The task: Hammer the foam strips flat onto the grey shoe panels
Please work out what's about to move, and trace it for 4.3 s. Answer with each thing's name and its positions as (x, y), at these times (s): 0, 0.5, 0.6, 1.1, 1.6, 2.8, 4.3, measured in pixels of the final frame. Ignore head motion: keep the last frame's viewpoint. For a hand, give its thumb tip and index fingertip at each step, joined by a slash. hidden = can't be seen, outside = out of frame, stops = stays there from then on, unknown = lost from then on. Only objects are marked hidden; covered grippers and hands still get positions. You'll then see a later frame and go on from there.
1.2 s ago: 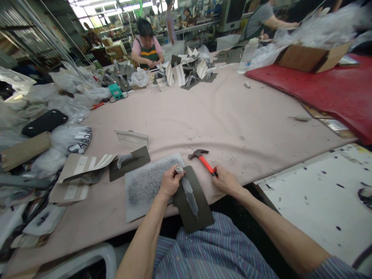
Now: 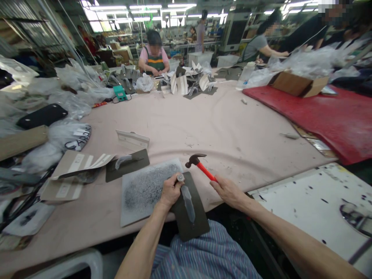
claw hammer with red and black handle: (210, 177) (212, 178) (212, 178) (212, 178) (212, 178) (208, 161) (207, 177)
metal punch tool: (180, 178) (173, 172) (172, 170) (161, 172) (172, 171) (177, 174) (137, 177)
dark grey panel with wrapped strip: (190, 205) (190, 203) (189, 204) (188, 193) (188, 200) (188, 200) (181, 192)
left hand: (182, 181)/(185, 178) (181, 176)/(179, 175) (178, 173)/(176, 172) (169, 172)/(166, 170) (177, 173)/(175, 170) (179, 176)/(182, 174) (147, 175)/(144, 174)
right hand: (211, 181)/(214, 186) (185, 205)/(181, 204) (185, 203)/(181, 202) (185, 192)/(185, 183) (196, 184)/(197, 178) (210, 167)/(214, 172) (192, 182)/(191, 180)

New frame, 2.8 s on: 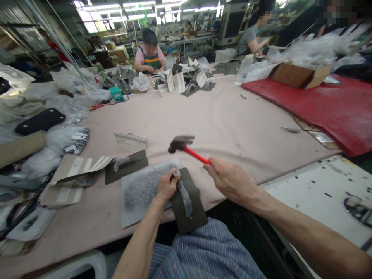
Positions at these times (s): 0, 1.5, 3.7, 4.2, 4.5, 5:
claw hammer with red and black handle: (205, 160) (205, 176) stops
metal punch tool: (176, 174) (135, 179) hidden (138, 186) (145, 181) (170, 171)
dark grey panel with wrapped strip: (188, 201) (179, 192) hidden (178, 201) (181, 198) (182, 200)
left hand: (178, 176)/(180, 174) (144, 177)/(142, 176) unknown
right hand: (207, 166)/(211, 171) (190, 181)/(190, 179) unknown

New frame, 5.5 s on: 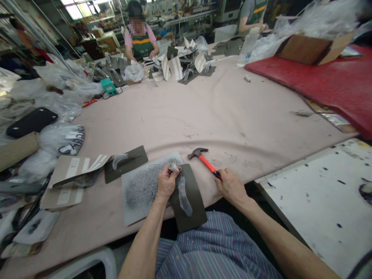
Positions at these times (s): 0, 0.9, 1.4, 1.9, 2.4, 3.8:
claw hammer with red and black handle: (214, 171) (215, 152) (211, 169) (215, 171) (215, 171) (214, 174)
metal punch tool: (173, 168) (177, 169) (178, 170) (173, 166) (148, 165) (179, 169)
left hand: (179, 170)/(177, 167) (180, 173)/(182, 171) (180, 174)/(183, 170) (178, 169)/(177, 166) (157, 164)/(153, 161) (184, 173)/(184, 171)
right hand: (218, 178)/(219, 175) (214, 163)/(220, 169) (214, 172)/(216, 177) (185, 207)/(180, 205) (190, 181)/(192, 176) (210, 173)/(211, 175)

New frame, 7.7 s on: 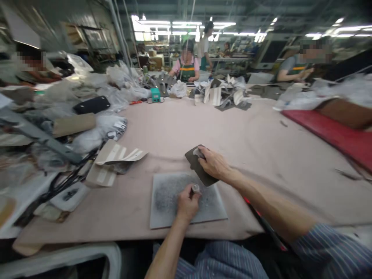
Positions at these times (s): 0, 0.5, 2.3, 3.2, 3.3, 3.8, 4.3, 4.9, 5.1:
claw hammer with red and black handle: (256, 212) (256, 212) (305, 188) (256, 202) (256, 202) (256, 202) (254, 198) (282, 192) (279, 199)
metal punch tool: (195, 190) (197, 181) (207, 187) (205, 183) (197, 176) (203, 181) (207, 182) (211, 184) (211, 187)
dark grey panel with wrapped strip: (202, 164) (214, 218) (246, 226) (224, 221) (223, 222) (224, 218) (227, 219) stops
left hand: (199, 194)/(200, 192) (205, 185)/(199, 179) (209, 191)/(211, 188) (211, 187)/(207, 183) (205, 179)/(199, 177) (211, 185)/(207, 182) (214, 185)/(210, 183) (214, 190)/(215, 187) (213, 190)/(214, 188)
right hand: (201, 159)/(199, 149) (219, 227)/(218, 206) (284, 198)/(278, 203) (220, 223)/(215, 219) (219, 215)/(217, 214) (219, 212)/(219, 197) (243, 203)/(245, 197) (258, 197)/(258, 204) (259, 199)/(263, 206)

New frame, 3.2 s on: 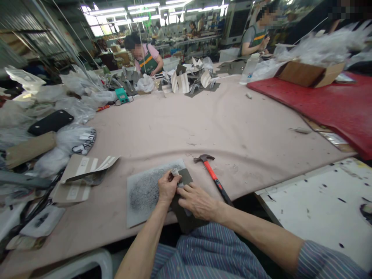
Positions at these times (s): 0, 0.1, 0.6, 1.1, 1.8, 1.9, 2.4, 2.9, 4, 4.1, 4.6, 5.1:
claw hammer with red and black handle: (214, 176) (214, 176) (214, 176) (212, 175) (212, 167) (206, 173) (209, 174) (217, 172) (217, 172) (217, 172) (217, 175) (226, 155)
metal punch tool: (174, 173) (164, 169) (169, 172) (175, 171) (179, 173) (180, 175) (181, 173) (180, 174) (176, 171) (176, 171) (179, 173) (181, 173)
left hand: (179, 175)/(176, 173) (171, 170)/(168, 169) (176, 174)/(174, 172) (180, 173)/(179, 172) (182, 177)/(183, 174) (182, 177)/(183, 175) (183, 178)/(184, 173) (183, 177)/(183, 173) (181, 172)/(179, 170) (181, 173)/(180, 171) (183, 176)/(184, 173) (184, 177)/(186, 174)
right hand: (187, 205)/(183, 203) (185, 198)/(184, 198) (186, 196)/(187, 182) (208, 181)/(211, 175) (209, 174)/(212, 180) (209, 176)/(214, 180) (213, 182)/(217, 186) (200, 192)/(190, 181) (194, 188)/(197, 176) (205, 182)/(209, 174) (212, 178)/(214, 180) (222, 168)/(222, 170)

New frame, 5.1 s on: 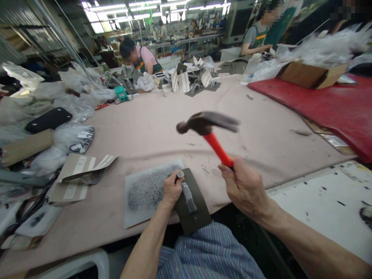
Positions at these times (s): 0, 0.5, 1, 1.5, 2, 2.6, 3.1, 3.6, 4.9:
claw hammer with red and black handle: (226, 160) (215, 178) (201, 168) (201, 168) (201, 168) (201, 168) (201, 168) (201, 168) (214, 178)
metal punch tool: (180, 175) (179, 178) (161, 172) (151, 189) (128, 205) (121, 181) (115, 163) (159, 170) (181, 175)
dark grey panel with wrapped strip: (192, 201) (192, 201) (187, 194) (89, 231) hidden hidden hidden hidden hidden
dark grey panel with wrapped strip: (90, 178) (90, 178) (84, 180) (78, 182) (72, 184) (96, 180) (170, 155) (192, 201) (195, 203)
folded beige panel with white stripes: (83, 167) (83, 167) (83, 167) (83, 167) (83, 167) (86, 176) (133, 150) (157, 152) (157, 152)
left hand: (182, 179)/(185, 176) (182, 181)/(185, 178) (168, 170)/(167, 171) (153, 189)/(152, 193) (131, 205)/(131, 205) (75, 193)/(77, 196) (122, 161)/(122, 161) (166, 170)/(164, 168) (184, 178)/(186, 174)
right hand: (221, 171)/(221, 173) (218, 182)/(220, 186) (193, 203)/(180, 199) (105, 216)/(95, 200) (80, 183)/(76, 175) (108, 180)/(102, 176) (177, 150)/(178, 146) (199, 195)/(193, 187) (212, 175)/(212, 181)

